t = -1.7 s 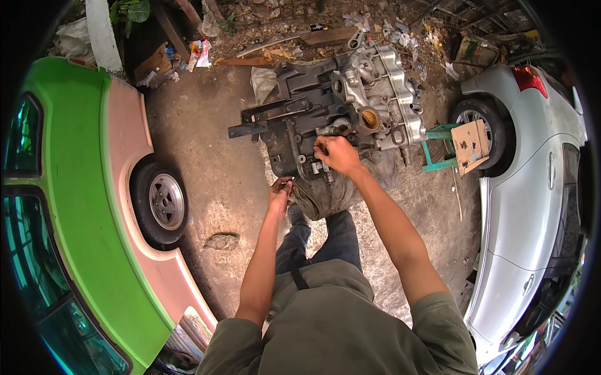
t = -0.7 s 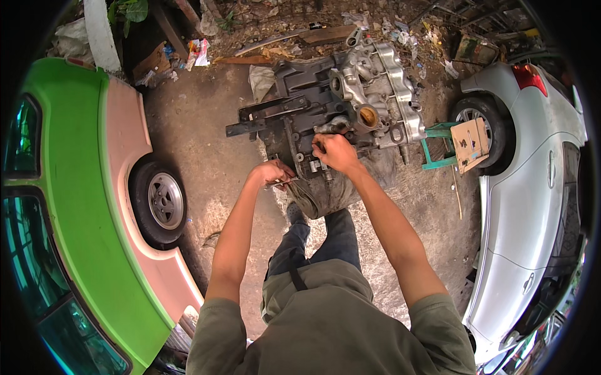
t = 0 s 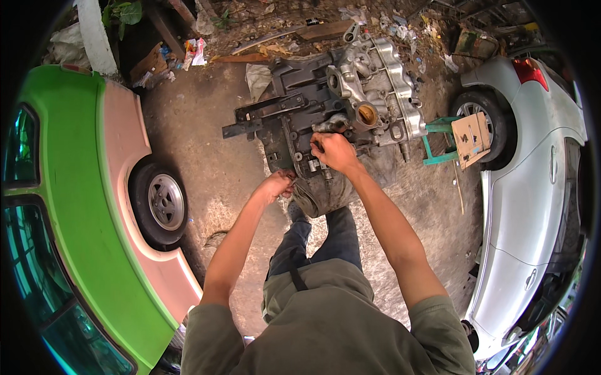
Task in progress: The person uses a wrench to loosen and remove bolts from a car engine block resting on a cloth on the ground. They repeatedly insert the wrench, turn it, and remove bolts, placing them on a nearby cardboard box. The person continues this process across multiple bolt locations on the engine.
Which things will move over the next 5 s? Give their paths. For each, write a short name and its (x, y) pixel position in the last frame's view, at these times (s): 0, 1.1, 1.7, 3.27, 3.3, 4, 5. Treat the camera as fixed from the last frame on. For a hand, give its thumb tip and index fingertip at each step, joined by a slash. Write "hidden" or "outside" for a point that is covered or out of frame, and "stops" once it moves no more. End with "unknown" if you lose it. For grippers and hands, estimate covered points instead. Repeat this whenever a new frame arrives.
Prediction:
small metal wrench: (289, 186) (304, 188) (298, 189) (284, 176) (284, 177) (298, 186) (304, 187)
left hand: (291, 183)/(296, 177) (307, 191)/(299, 174) (299, 189)/(296, 179) (287, 179)/(291, 180) (287, 179)/(291, 180) (300, 191)/(298, 181) (308, 190)/(300, 180)

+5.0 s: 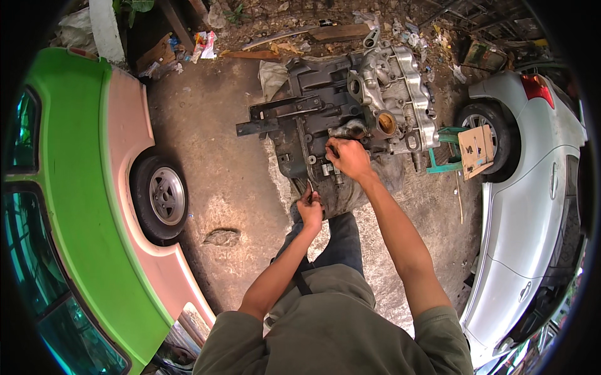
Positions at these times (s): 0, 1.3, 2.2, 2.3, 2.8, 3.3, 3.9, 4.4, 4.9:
small metal wrench: (312, 189) (293, 175) (308, 189) (308, 189) (307, 190) (293, 195) (290, 192) (295, 191) (301, 191)
left hand: (316, 193)/(309, 182) (298, 176)/(304, 177) (310, 193)/(307, 180) (311, 193)/(306, 180) (314, 194)/(308, 183) (299, 196)/(294, 186) (294, 194)/(293, 183) (294, 202)/(297, 184) (295, 203)/(301, 188)
right hand: (329, 151)/(331, 146) (328, 152)/(328, 144) (329, 152)/(330, 145) (329, 153)/(331, 146) (328, 153)/(330, 147) (328, 152)/(330, 147) (318, 164)/(321, 158) (306, 189)/(308, 189) (314, 186)/(317, 190)

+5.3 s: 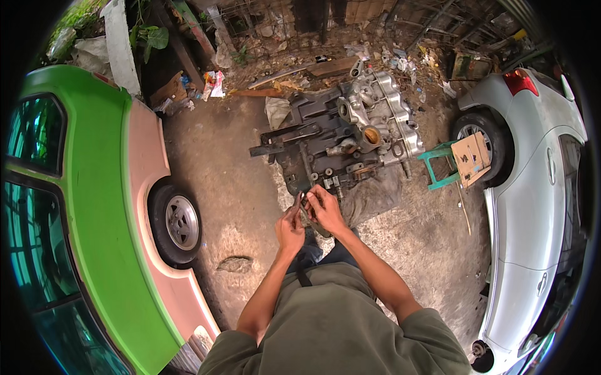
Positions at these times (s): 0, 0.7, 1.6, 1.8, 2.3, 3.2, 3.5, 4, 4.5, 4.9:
left hand: (298, 214)/(299, 196) (302, 213)/(302, 202) (302, 202)/(301, 201) (309, 198)/(309, 200) (312, 197)/(310, 199) (311, 200)/(310, 199) (310, 194)/(312, 200) (311, 199)/(310, 198) stops
right hand: (309, 193)/(310, 201) (318, 189)/(307, 197) (332, 162)/(335, 155) (332, 169)/(331, 161) (330, 172)/(329, 163) (329, 174)/(328, 166) (332, 174)/(329, 167) (341, 178)/(336, 170) stops

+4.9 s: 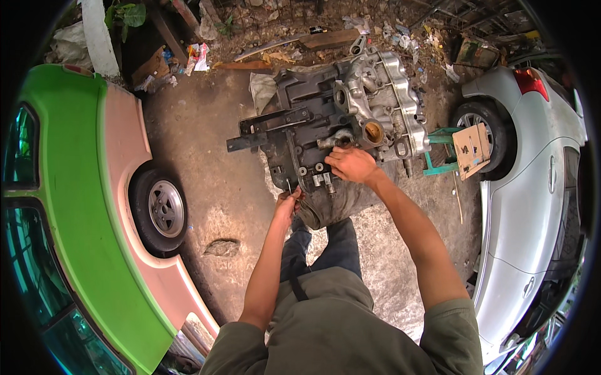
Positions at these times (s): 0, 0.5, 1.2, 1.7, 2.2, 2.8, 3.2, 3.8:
small metal wrench: (289, 187) (286, 190) (288, 187) (287, 187) (286, 189) (278, 194) (290, 188) (287, 189)
left hand: (301, 190)/(301, 192) (302, 190)/(301, 189) (303, 189)/(300, 189) (302, 190)/(301, 190) (301, 192)/(299, 189) (285, 191)/(286, 195) (299, 189)/(298, 191) (298, 188)/(295, 188)

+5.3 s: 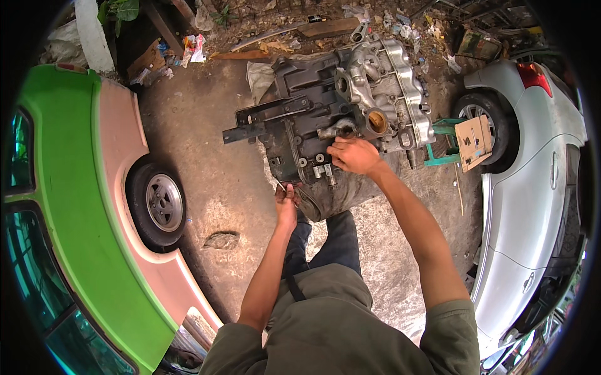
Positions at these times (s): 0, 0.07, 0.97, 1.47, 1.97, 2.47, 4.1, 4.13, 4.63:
small metal wrench: (281, 186) (281, 186) (287, 180) (287, 178) (288, 175) (288, 175) (285, 187) (285, 187) (283, 178)

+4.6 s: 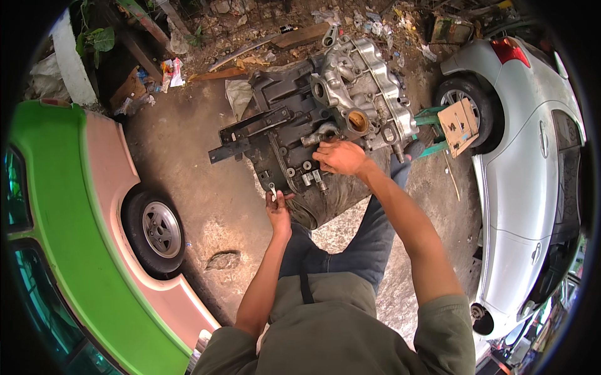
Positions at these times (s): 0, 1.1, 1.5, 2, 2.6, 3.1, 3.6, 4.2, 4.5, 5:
left hand: (279, 188)/(278, 189) (286, 191)/(286, 191) (287, 192)/(289, 190) (291, 194)/(290, 193) (293, 192)/(290, 194) (294, 193)/(292, 195) (290, 192)/(291, 191) (292, 189)/(292, 193) (293, 194)/(290, 191) (289, 188)/(293, 196)

